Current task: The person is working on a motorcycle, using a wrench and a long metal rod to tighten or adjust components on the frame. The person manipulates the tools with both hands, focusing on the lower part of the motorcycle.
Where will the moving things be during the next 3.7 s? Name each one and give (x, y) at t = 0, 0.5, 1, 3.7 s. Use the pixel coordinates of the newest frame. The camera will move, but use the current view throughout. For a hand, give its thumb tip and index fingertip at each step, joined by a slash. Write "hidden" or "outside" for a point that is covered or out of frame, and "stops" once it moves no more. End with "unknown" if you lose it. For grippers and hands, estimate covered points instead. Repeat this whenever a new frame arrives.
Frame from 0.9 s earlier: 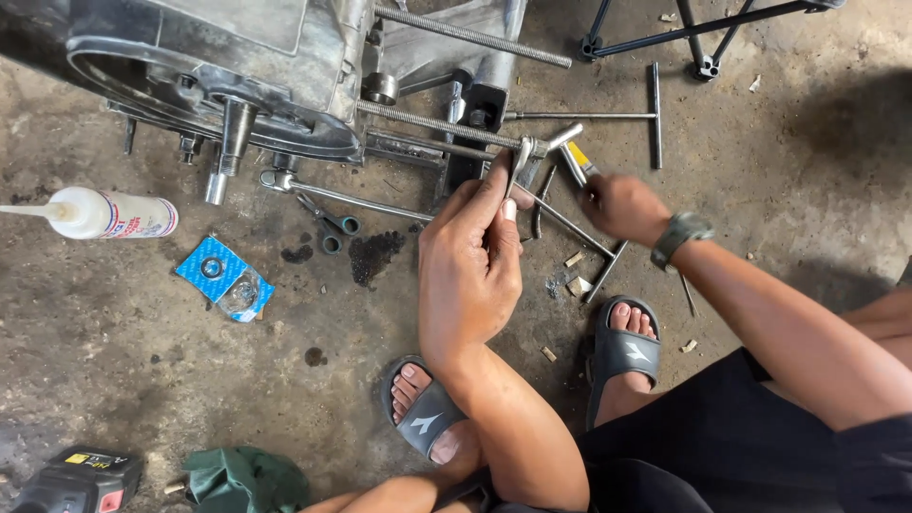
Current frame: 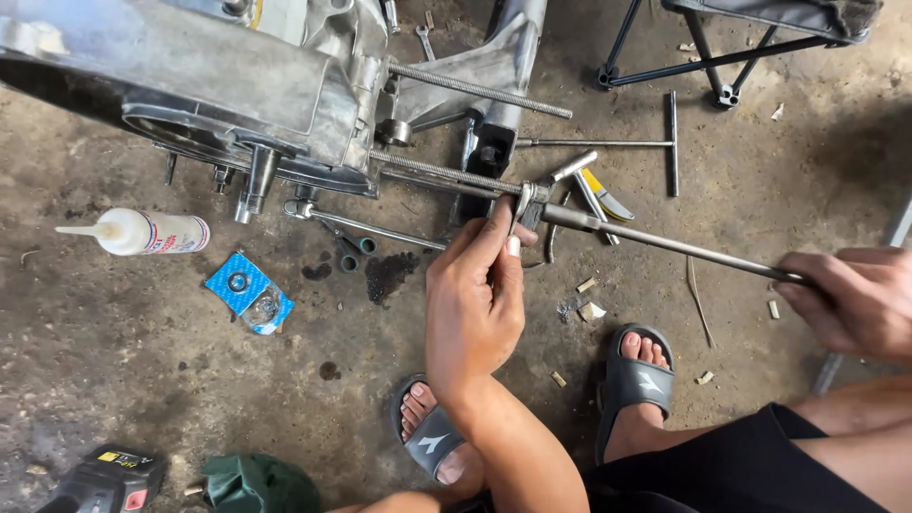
long T-handle socket wrench: (705, 254) (720, 240) (715, 246) (742, 238)
silver open-end wrench: (520, 211) (528, 213) (529, 214) (593, 263)
left hand: (509, 240)/(516, 200) (524, 243)/(525, 197) (527, 243)/(525, 199) (587, 211)/(587, 183)
right hand: (780, 286)/(778, 268) (813, 281)/(807, 262) (818, 278)/(808, 255) (905, 261)/(869, 254)

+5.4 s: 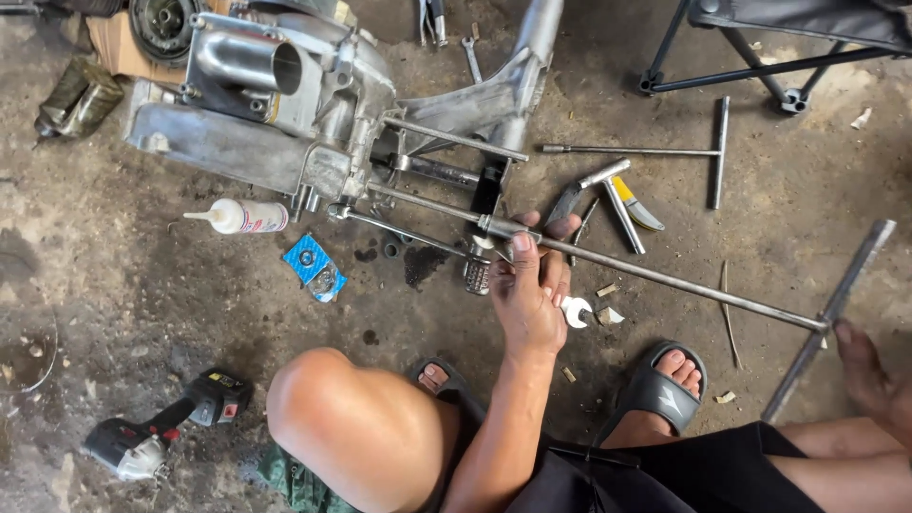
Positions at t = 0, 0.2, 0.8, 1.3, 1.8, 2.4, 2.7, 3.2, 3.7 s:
long T-handle socket wrench: (677, 284) (672, 283) (680, 274) (668, 284) (660, 278) (661, 290) (680, 289) (669, 297) (672, 287)
silver open-end wrench: (546, 282) (542, 284) (519, 278) (515, 273) (503, 272) (506, 275) (516, 278) (508, 274) (499, 273)
left hand: (521, 236)/(542, 225) (520, 236)/(539, 226) (510, 234)/(523, 209) (511, 230)/(529, 218) (506, 234)/(513, 208) (512, 237)/(519, 213) (520, 242)/(527, 216) (502, 241)/(513, 207) (507, 239)/(513, 216)

